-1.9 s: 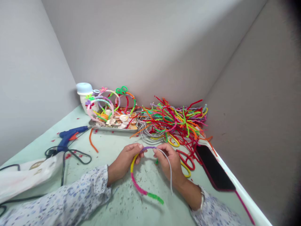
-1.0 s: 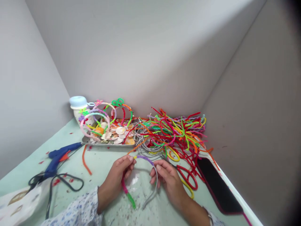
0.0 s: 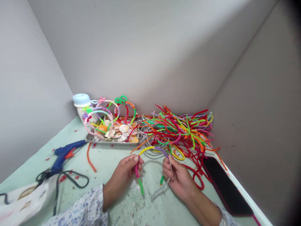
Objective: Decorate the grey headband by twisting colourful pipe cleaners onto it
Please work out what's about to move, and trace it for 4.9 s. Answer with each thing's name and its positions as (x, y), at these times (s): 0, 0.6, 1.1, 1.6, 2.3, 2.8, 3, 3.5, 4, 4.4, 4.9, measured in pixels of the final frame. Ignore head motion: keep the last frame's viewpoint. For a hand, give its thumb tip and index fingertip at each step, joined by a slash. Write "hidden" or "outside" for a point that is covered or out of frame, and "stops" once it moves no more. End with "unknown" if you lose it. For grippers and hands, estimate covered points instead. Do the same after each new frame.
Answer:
grey headband partly wrapped in green, pink, yellow and purple: (153, 148) (156, 147) (158, 142) (158, 142) (158, 143) (157, 143) (157, 142) (158, 142) (154, 150) (149, 162) (149, 163)
left hand: (140, 157)/(144, 163) (139, 157)/(144, 163) (143, 158)/(145, 162) (143, 157)/(145, 162) (140, 157)/(145, 161) (141, 156)/(145, 160) (141, 156)/(144, 160) (142, 157)/(146, 162) (142, 157)/(144, 164) (148, 163)/(146, 167) (147, 162)/(145, 167)
right hand: (169, 156)/(168, 162) (170, 155)/(169, 161) (172, 153)/(169, 157) (173, 153)/(170, 156) (171, 155)/(170, 158) (172, 154)/(169, 156) (171, 155)/(168, 157) (174, 154)/(170, 157) (170, 158)/(170, 164) (161, 165)/(160, 172) (161, 167)/(158, 175)

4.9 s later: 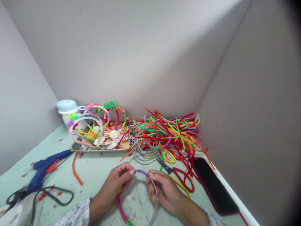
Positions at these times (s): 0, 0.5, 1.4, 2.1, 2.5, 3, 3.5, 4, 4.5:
grey headband partly wrapped in green, pink, yellow and purple: (137, 171) (137, 171) (135, 166) (136, 172) (138, 175) (141, 180) (139, 182) stops
teal pipe cleaner: (153, 129) (153, 129) (153, 129) (153, 129) (151, 124) (155, 126) (152, 120) (145, 126) (153, 178)
left hand: (136, 170)/(134, 175) (136, 170)/(134, 176) (133, 167)/(135, 167) (135, 172)/(137, 174) (136, 173)/(139, 174) (139, 174)/(140, 179) (148, 153)/(150, 152) (136, 117)/(140, 119) (126, 141)/(131, 148)
right hand: (150, 173)/(148, 182) (149, 173)/(149, 181) (150, 162)/(151, 169) (158, 131)/(155, 131) (158, 126)/(157, 126) (161, 127)/(159, 127) (161, 127)/(161, 127) (164, 133)/(162, 131) (161, 141)/(154, 143)

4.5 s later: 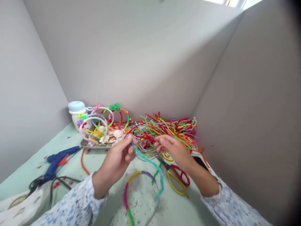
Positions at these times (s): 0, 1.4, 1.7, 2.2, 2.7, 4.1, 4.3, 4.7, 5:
teal pipe cleaner: (154, 165) (138, 193) (120, 193) (126, 194) (122, 190) (127, 190) (127, 192) (142, 192) (143, 190)
left hand: (132, 136)/(136, 142) (145, 165)/(145, 168) (146, 167)/(144, 170) (145, 165)/(143, 170) (146, 165)/(146, 170) (147, 168)/(146, 172) (147, 167)/(147, 170) (148, 172)/(149, 171) (149, 174)/(150, 174)
right hand: (160, 138)/(155, 140) (148, 164)/(146, 167) (148, 162)/(147, 167) (149, 161)/(147, 164) (151, 158)/(149, 163) (154, 154)/(153, 160) (151, 157)/(150, 164) (154, 153)/(154, 162) (153, 155)/(153, 162)

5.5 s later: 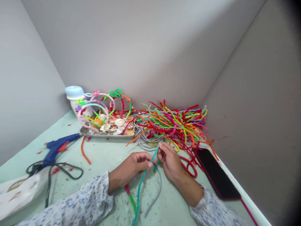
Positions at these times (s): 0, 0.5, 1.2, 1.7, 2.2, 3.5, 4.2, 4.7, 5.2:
teal pipe cleaner: (142, 179) (143, 174) (146, 172) (145, 171) (147, 165) (154, 152) (160, 149) stops
left hand: (154, 166)/(156, 164) (153, 162)/(157, 162) (153, 163)/(156, 164) (155, 165)/(157, 166) (153, 159)/(155, 163) (152, 158)/(154, 164) (153, 161)/(154, 166) (154, 163)/(155, 168) (151, 157)/(156, 166)
right hand: (159, 143)/(160, 150) (155, 146)/(153, 152) (162, 141)/(160, 146) (162, 141)/(161, 146) (157, 144)/(153, 150) (158, 144)/(155, 150) (162, 142)/(163, 151) (164, 142)/(164, 150) (164, 141)/(163, 148)

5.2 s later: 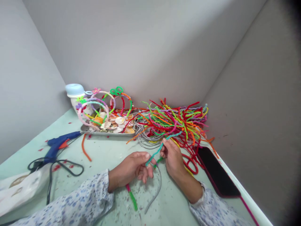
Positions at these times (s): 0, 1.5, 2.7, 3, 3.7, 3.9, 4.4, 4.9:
left hand: (151, 155)/(155, 163) (156, 165)/(154, 166) (149, 153)/(152, 162) (145, 153)/(149, 159) (148, 154)/(148, 160) (149, 155)/(149, 161) (147, 159)/(146, 164) (147, 150)/(149, 155)
right hand: (164, 139)/(163, 146) (164, 140)/(164, 146) (158, 144)/(154, 147) (158, 145)/(155, 146) (156, 147)/(154, 148) (155, 146)/(156, 152) (154, 146)/(157, 153) (157, 145)/(156, 148)

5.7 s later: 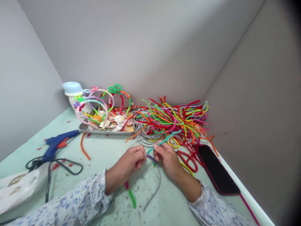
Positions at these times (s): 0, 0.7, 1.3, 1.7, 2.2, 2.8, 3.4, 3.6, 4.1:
left hand: (146, 157)/(143, 160) (147, 151)/(145, 161) (148, 154)/(142, 161) (146, 158)/(142, 164) (150, 151)/(151, 158) (148, 155)/(149, 160) (151, 154)/(149, 159) (154, 156)/(152, 161) (148, 156)/(151, 158)
right hand: (154, 144)/(155, 150) (155, 142)/(158, 151) (155, 144)/(158, 152) (154, 144)/(157, 152) (153, 147)/(153, 152) (152, 145)/(155, 155) (151, 147)/(152, 151) (153, 146)/(158, 156) (153, 145)/(156, 157)

